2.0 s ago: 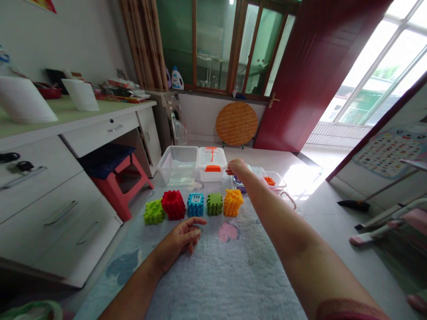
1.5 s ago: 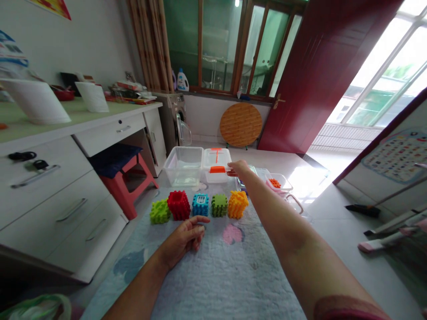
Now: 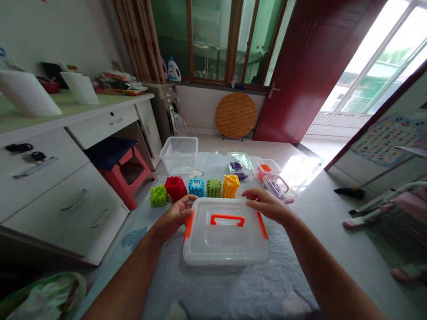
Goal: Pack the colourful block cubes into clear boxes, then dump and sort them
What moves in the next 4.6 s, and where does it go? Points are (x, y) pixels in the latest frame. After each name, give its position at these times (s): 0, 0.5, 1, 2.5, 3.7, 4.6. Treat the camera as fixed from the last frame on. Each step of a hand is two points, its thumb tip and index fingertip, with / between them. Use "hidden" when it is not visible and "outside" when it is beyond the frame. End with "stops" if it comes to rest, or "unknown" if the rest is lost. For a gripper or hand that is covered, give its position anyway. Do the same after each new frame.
clear lid with orange handle: (226, 229) (226, 235) (228, 235) (320, 240) (292, 241) (292, 241)
left hand: (193, 211)/(198, 201) (198, 219)/(203, 206) (199, 219)/(206, 206) (186, 204)/(188, 202) (184, 213)/(183, 216) (183, 213)/(184, 215)
right hand: (247, 204)/(241, 200) (242, 220)/(240, 219) (258, 216)/(252, 218) (332, 237)/(327, 232) (246, 187)/(243, 175) (231, 190)/(226, 172)

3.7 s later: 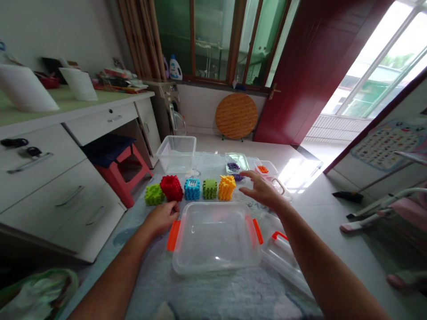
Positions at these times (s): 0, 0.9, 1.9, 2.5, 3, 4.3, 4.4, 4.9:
yellow block piece stack: (228, 182) (226, 183) (220, 225) (218, 237) (221, 235) (228, 223) (228, 223) (231, 227)
right hand: (242, 189)/(239, 176) (227, 191)/(222, 173) (224, 235)/(214, 219) (221, 235)/(219, 232) (221, 236)/(211, 234) (233, 245)/(219, 251) (232, 250)/(217, 255) (229, 238)/(223, 238)

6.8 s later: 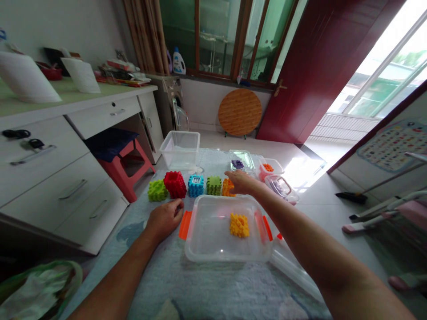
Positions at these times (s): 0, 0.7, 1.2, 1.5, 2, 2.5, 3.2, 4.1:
yellow block piece stack: (228, 186) (234, 180) (217, 237) (218, 241) (226, 248) (239, 252) (238, 246) (238, 246)
right hand: (233, 191)/(226, 179) (236, 192)/(227, 174) (221, 249)/(209, 233) (219, 251)/(212, 235) (220, 244)/(221, 249) (225, 247)/(226, 251) (237, 180)/(232, 179) (228, 195)/(227, 187)

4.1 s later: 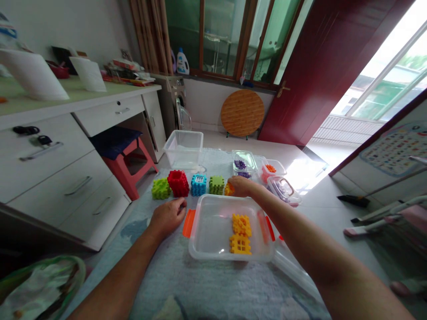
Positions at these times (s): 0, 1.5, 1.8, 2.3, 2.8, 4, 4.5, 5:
yellow block piece stack: (229, 188) (213, 232) (214, 231) (219, 227) (224, 223) stops
yellow block piece stack: hidden (231, 192) (231, 192) (231, 192) (231, 192) (232, 189) (216, 226) (211, 241)
right hand: (230, 195)/(230, 187) (213, 237)/(213, 225) (215, 234)/(205, 229) (216, 230)/(218, 232) (237, 184)/(228, 183) (233, 195)/(229, 186) (218, 241)/(203, 222) (212, 250)/(206, 237)

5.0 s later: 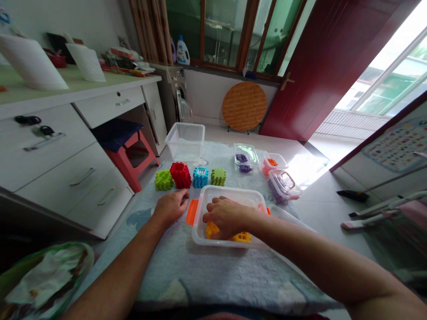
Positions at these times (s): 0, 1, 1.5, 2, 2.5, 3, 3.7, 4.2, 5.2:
yellow block piece stack: (213, 230) (224, 235) stops
olive green block piece stack: (218, 174) (218, 174) (218, 174) (216, 175) (217, 175) (220, 177) (208, 215) (207, 213) (210, 210)
right hand: (214, 238)/(208, 226) (221, 229)/(218, 241) (228, 176)/(219, 180) (220, 184)/(217, 170) (219, 183)/(218, 173) (222, 189)/(216, 173) (211, 229)/(209, 213) (210, 224)/(208, 208) (220, 224)/(210, 232)

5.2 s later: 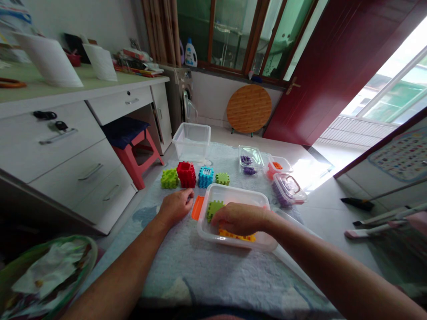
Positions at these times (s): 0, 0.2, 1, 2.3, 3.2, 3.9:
clear lid with orange handle: (296, 243) (296, 243) (296, 243) (296, 243) (296, 243) (307, 253)
olive green block piece stack: (223, 178) (223, 178) (221, 178) (212, 220) (213, 227) (213, 227)
left hand: (192, 201)/(193, 200) (192, 200)/(193, 200) (193, 199)/(193, 200) (192, 200)/(193, 200) (193, 201)/(193, 200) (192, 188)/(193, 194)
right hand: (226, 225)/(216, 233) (231, 191)/(223, 195) (224, 184)/(222, 177) (213, 232)/(216, 215) (237, 211)/(229, 214) (306, 243)/(300, 234)

